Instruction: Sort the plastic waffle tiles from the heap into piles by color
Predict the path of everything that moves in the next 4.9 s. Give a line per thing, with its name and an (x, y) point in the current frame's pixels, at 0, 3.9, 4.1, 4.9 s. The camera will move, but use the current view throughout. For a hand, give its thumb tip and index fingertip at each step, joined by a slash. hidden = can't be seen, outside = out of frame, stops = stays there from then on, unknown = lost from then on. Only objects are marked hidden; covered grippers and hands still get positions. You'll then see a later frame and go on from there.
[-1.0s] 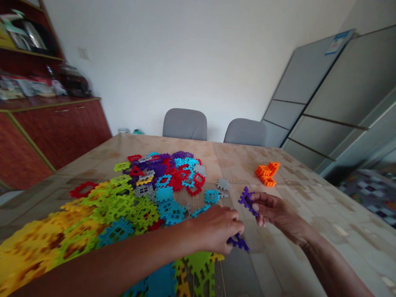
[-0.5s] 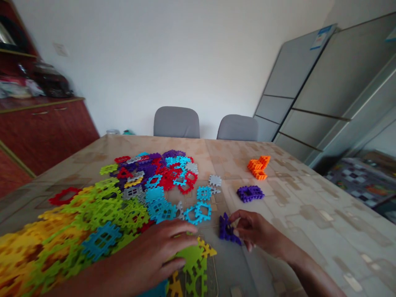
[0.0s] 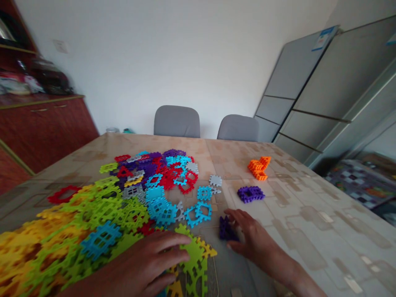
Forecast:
purple triangle tile: (228, 228) (264, 204) (263, 207) (263, 210)
purple triangle tile stack: (227, 233) (264, 208) (263, 211) (264, 214)
solid blue square tile: (153, 285) (153, 285) (153, 285) (153, 266)
blue four-pane window tile: (119, 285) (119, 285) (119, 285) (104, 281)
right hand: (232, 245)/(223, 213) (263, 210)/(266, 194) (264, 204)/(269, 191) (156, 283)/(142, 254)

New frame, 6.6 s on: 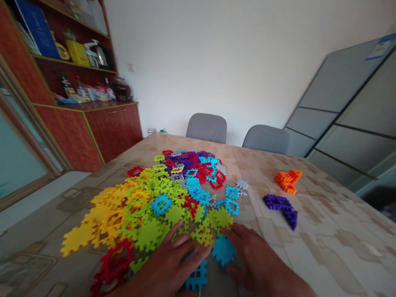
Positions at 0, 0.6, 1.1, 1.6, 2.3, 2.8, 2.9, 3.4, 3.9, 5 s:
solid blue square tile: (223, 249) (216, 234) (233, 268) (229, 263) (229, 258) (230, 252) stops
blue four-pane window tile: (196, 271) (199, 276) (205, 279) (206, 278) (205, 274) (204, 270) stops
blue arch frame tile: (232, 206) (232, 206) (232, 206) (232, 206) (232, 206) (232, 206) (232, 206) (232, 203) (235, 210) (244, 227)
left hand: outside/(213, 254) (191, 296)/(211, 261) outside/(222, 256) outside/(215, 258) (199, 266)/(212, 252) (181, 209)/(189, 203) (182, 218)/(192, 212) outside/(217, 272) (188, 286)/(207, 272) (195, 293)/(216, 261)
right hand: (234, 271)/(215, 231) (223, 251)/(215, 223) (247, 296)/(228, 255) (233, 290)/(216, 244) (236, 278)/(222, 245) (237, 248)/(227, 237) (237, 247)/(228, 241) (243, 223)/(230, 212) (239, 219)/(236, 217) (251, 241)/(234, 215)

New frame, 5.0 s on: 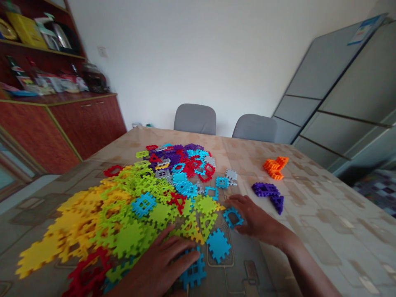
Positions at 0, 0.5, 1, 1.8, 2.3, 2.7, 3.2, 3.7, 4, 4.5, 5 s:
blue arch frame tile: (233, 218) (232, 217) (228, 224) (210, 252) (223, 233) (229, 218) stops
blue square frame tile: (211, 193) (211, 193) (211, 193) (211, 193) (211, 193) (211, 193) (212, 192) (215, 185) (231, 195) (247, 204) (252, 205)
left hand: (183, 291)/(204, 257) (184, 285)/(200, 251) (180, 274)/(199, 255) (177, 248)/(189, 237) (179, 266)/(195, 253) (180, 260)/(194, 249) (196, 277)/(205, 259) (195, 265)/(201, 248) (192, 258)/(199, 249) (188, 255)/(199, 249) (189, 256)/(201, 249)
right hand: (240, 230)/(223, 206) (235, 227)/(225, 202) (228, 237)/(218, 212) (211, 280)/(189, 240) (227, 250)/(212, 228) (232, 230)/(222, 212) (216, 202)/(207, 192) (222, 191)/(209, 180) (236, 190)/(224, 183) (255, 201)/(244, 198) (247, 202)/(239, 201)

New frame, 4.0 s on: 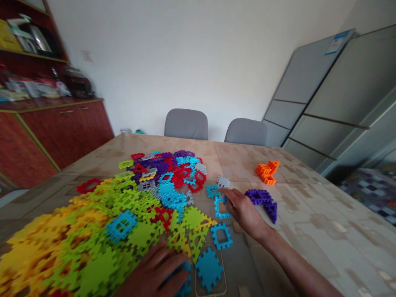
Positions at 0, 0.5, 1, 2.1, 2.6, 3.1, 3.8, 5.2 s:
blue arch frame tile: (221, 236) (221, 236) (221, 236) (221, 236) (228, 242) (229, 240) (230, 240) (228, 243)
blue square frame tile: (222, 207) (240, 216) (244, 217) (227, 231) (228, 239) (229, 238) (230, 238) (227, 240)
blue four-pane window tile: (121, 226) (121, 226) (121, 226) (121, 226) (121, 226) (124, 225) (179, 282) (179, 283)
left hand: (178, 288)/(186, 277) (173, 285)/(187, 277) (174, 287)/(189, 277) (162, 296)/(185, 277) (166, 282)/(183, 256) (121, 234)/(136, 206) outside/(190, 265) outside/(189, 260)
right hand: (228, 200)/(215, 193) (248, 211)/(237, 209) (240, 213)/(231, 213) (228, 245)/(217, 217) (235, 253)/(217, 221) (239, 253)/(221, 217) (236, 254)/(219, 222) (223, 203)/(212, 187)

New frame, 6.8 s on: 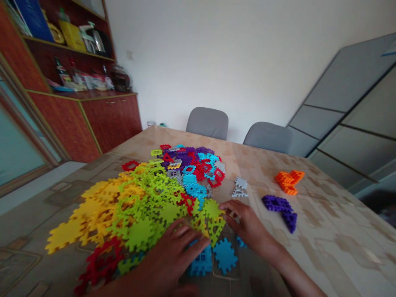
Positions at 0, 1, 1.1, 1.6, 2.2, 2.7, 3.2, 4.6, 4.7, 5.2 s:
blue four-pane window tile: hidden (196, 192) (196, 192) (200, 191) (192, 215) (190, 215) (201, 250) (196, 253) (199, 252) (200, 256)
left hand: (195, 294)/(213, 241) (200, 263)/(206, 239) (191, 234)/(200, 217) (194, 191)/(203, 186) (191, 208)/(208, 210) (179, 223)/(199, 204) (182, 259)/(212, 230) (184, 273)/(200, 232) (185, 273)/(204, 233) (185, 273)/(207, 237)
right hand: (225, 216)/(218, 212) (206, 195)/(206, 199) (212, 197)/(210, 199) (225, 206)/(222, 211) (231, 209)/(225, 211) (248, 230)/(241, 229) (254, 225)/(246, 224) (251, 227)/(246, 227) (251, 226)/(246, 227) (247, 250)/(240, 223)

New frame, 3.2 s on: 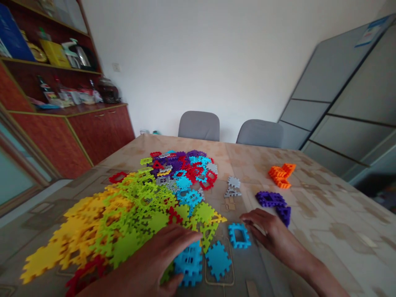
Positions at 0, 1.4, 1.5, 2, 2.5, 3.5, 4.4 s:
blue four-pane window tile: (189, 257) (184, 261) (188, 259) (189, 264) (187, 269) stops
blue four-pane window tile: (192, 198) (192, 198) (192, 198) (192, 198) (192, 198) (191, 194) (184, 259)
left hand: (172, 269)/(201, 235) (175, 284)/(192, 238) (176, 283)/(195, 238) (178, 284)/(199, 242) (178, 285)/(199, 243) (180, 296)/(199, 246) (168, 243)/(180, 230)
right hand: (246, 224)/(239, 223) (244, 225)/(239, 226) (244, 225)/(239, 227) (241, 250)/(233, 222) (243, 249)/(228, 219) (193, 204)/(186, 195) (191, 293)/(184, 258)

